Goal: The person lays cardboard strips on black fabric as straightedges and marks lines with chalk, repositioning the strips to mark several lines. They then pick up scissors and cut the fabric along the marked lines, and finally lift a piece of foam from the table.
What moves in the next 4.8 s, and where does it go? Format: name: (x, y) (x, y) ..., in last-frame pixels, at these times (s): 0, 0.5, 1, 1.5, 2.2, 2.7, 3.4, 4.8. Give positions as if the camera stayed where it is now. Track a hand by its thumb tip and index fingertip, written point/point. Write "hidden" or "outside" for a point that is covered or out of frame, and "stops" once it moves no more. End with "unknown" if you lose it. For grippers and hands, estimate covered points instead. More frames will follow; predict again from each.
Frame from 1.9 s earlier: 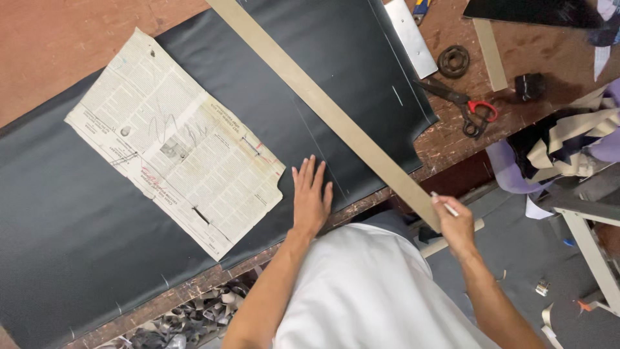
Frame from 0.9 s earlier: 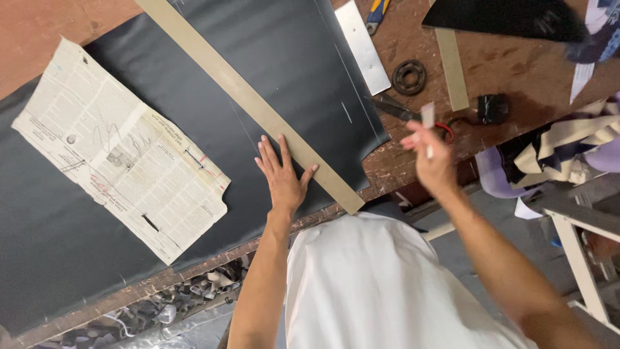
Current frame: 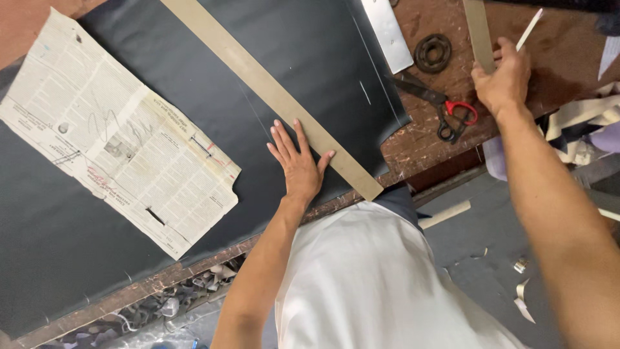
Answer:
short tan cardboard strip: (477, 21) (456, 45) (332, 79) (331, 90) (325, 94) (322, 89) stops
white chalk pencil: (528, 32) (482, 71) (400, 130) (396, 137) (401, 136) (393, 128) (386, 124) (392, 120)
left hand: (334, 152)/(293, 121) (334, 152)/(292, 121) (332, 152)/(292, 122) (332, 154)/(291, 122) (344, 147)/(313, 112) (363, 144)/(347, 102) stops
right hand: (472, 61)/(499, 27) (451, 91)/(452, 75) (375, 163)/(380, 137) (370, 167)/(380, 141) (380, 146)/(386, 121) (389, 127)/(386, 114) (383, 124)/(383, 108) (387, 123)/(386, 105)

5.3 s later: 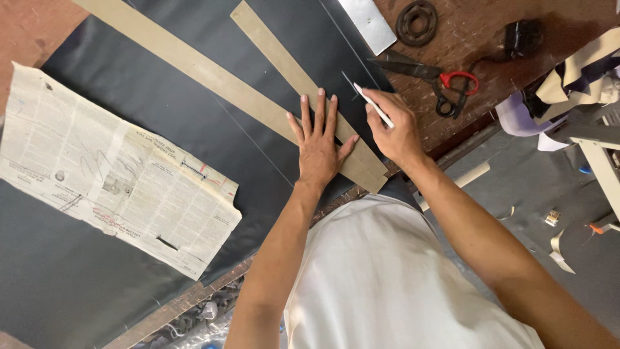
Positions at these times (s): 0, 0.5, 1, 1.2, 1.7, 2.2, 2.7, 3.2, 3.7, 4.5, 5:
short tan cardboard strip: (305, 87) (305, 87) (305, 87) (305, 87) (305, 87) (305, 87) (314, 80) (343, 63) stops
white chalk pencil: (374, 106) (352, 96) (351, 97) (365, 85) (353, 96) (386, 99) (382, 147) (403, 129) (404, 130) (403, 132) (400, 134)
left hand: (359, 136)/(333, 96) (358, 137)/(332, 97) (357, 138)/(332, 98) (357, 138)/(331, 98) (357, 138)/(331, 98) (356, 140)/(328, 98) (345, 115)/(309, 72) (331, 74)/(332, 42) (331, 75)/(334, 43) (328, 78)/(334, 47) (326, 80)/(332, 50)
right hand: (371, 107)/(367, 89) (349, 98)/(343, 78) (348, 100)/(342, 80) (358, 88)/(354, 69) (349, 99)/(344, 80) (377, 103)/(371, 87) (367, 161)/(370, 134) (388, 141)/(393, 115) (388, 142)/(392, 117) (388, 144)/(392, 120) (386, 146)/(388, 123)

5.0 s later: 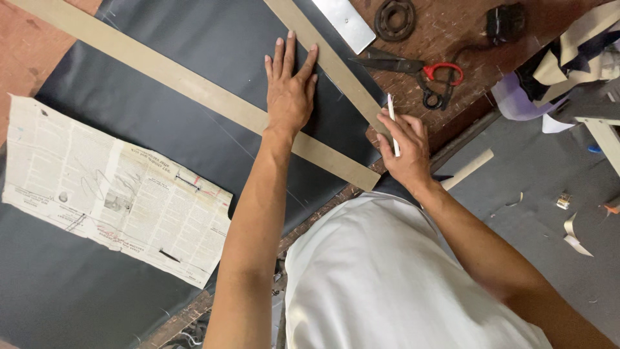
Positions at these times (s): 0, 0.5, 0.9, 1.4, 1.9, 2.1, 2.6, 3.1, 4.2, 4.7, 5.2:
short tan cardboard strip: (328, 60) (328, 60) (326, 59) (326, 59) (327, 58) (328, 60) (330, 61) (332, 62) (329, 59) (314, 65) (302, 74)
white chalk pencil: (393, 125) (393, 125) (392, 125) (392, 124) (394, 123) (371, 123) (354, 116) (331, 97) (396, 123) (385, 131) (377, 140)
left hand: (314, 78)/(317, 46) (314, 77)/(317, 47) (312, 76)/(315, 47) (311, 71)/(314, 47) (297, 77)/(314, 45) (310, 65)/(314, 45) (320, 61)/(314, 47) (320, 60)/(313, 47) (305, 64)/(321, 30) (312, 70)/(300, 42) (330, 107)/(286, 55)
right hand: (380, 138)/(380, 115) (380, 138)/(380, 115) (379, 138)/(379, 115) (378, 138)/(377, 115) (381, 131)/(381, 110) (363, 129)/(359, 112) (351, 122)/(346, 101) (328, 104)/(325, 80) (376, 138)/(385, 110) (366, 145)/(372, 118) (359, 154)/(362, 128)

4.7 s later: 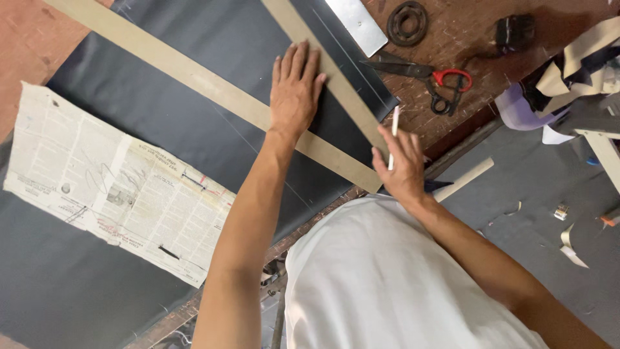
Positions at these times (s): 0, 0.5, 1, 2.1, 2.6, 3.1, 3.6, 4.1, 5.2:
short tan cardboard strip: (326, 71) (315, 79) stops
white chalk pencil: (393, 138) (385, 147) (385, 147) (385, 146) (383, 147) (384, 146) (389, 138) (382, 130) (369, 114)
left hand: (324, 76)/(314, 48) (340, 113)/(300, 60) (343, 118)/(299, 62) stops
right hand: (374, 151)/(382, 124) (366, 160)/(371, 134) (368, 160)/(372, 136) (368, 159)/(371, 135) (369, 160)/(370, 138) (369, 160)/(371, 137) (379, 144)/(376, 128) (374, 135)/(375, 111) (365, 120)/(361, 103)

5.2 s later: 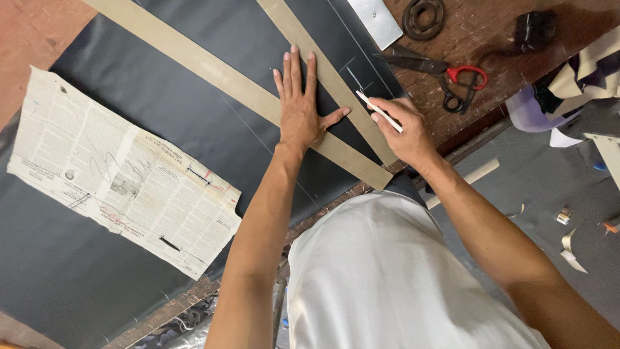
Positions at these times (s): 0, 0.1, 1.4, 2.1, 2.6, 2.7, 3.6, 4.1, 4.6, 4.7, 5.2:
short tan cardboard strip: (327, 74) (328, 74) (325, 73) (365, 62) (365, 62) (364, 61) (364, 61) (363, 61) (363, 61) (363, 61) (366, 65)
white chalk pencil: (380, 111) (378, 113) (393, 113) (421, 117) (421, 117) (421, 117) (421, 117) (420, 118) (420, 118) (420, 117) (384, 106)
left hand: (351, 114)/(309, 52) (352, 114)/(308, 52) (352, 114)/(307, 55) (334, 69)/(337, 35) unknown
right hand: (376, 117)/(372, 100) (374, 119)/(371, 102) (383, 124)/(376, 105) (402, 135)/(409, 109) (403, 134)/(409, 109) (402, 134)/(408, 109) (402, 134)/(408, 110) (402, 134)/(407, 111) (402, 134)/(407, 111) (402, 134)/(408, 110) (380, 124)/(380, 94)

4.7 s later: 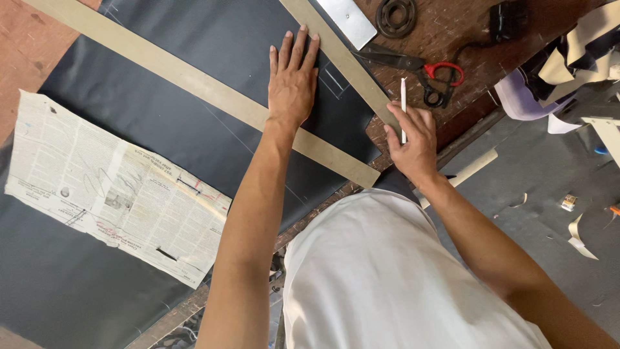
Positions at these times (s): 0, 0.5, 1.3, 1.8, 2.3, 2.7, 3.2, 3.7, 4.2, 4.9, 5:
short tan cardboard strip: (342, 59) (347, 63) (350, 64) (348, 61) (345, 58) (312, 88) (309, 106) (312, 114) (300, 149) (302, 148) (296, 140)
white chalk pencil: (403, 111) (365, 102) (344, 80) (342, 76) (416, 90) (402, 106) (390, 117) (407, 95) (402, 57) (389, 50) (391, 37)
left hand: (314, 71)/(316, 36) (331, 52)/(317, 42) (332, 53)/(314, 5) (334, 53)/(315, 2) (338, 52)/(322, 6) (306, 93)/(294, 61) (318, 121)/(312, 95) (312, 122)/(319, 99) (289, 153)/(291, 147) (333, 130)/(316, 114) (320, 122)/(299, 106)
right hand: (387, 129)/(390, 104) (363, 120)/(360, 90) (350, 99)/(342, 73) (349, 94)/(340, 70) (391, 121)/(398, 96) (384, 138)/(386, 109) (375, 155)/(372, 115) (401, 125)/(391, 102) (393, 84)/(382, 65) (385, 80)/(371, 63) (387, 65)/(372, 49)

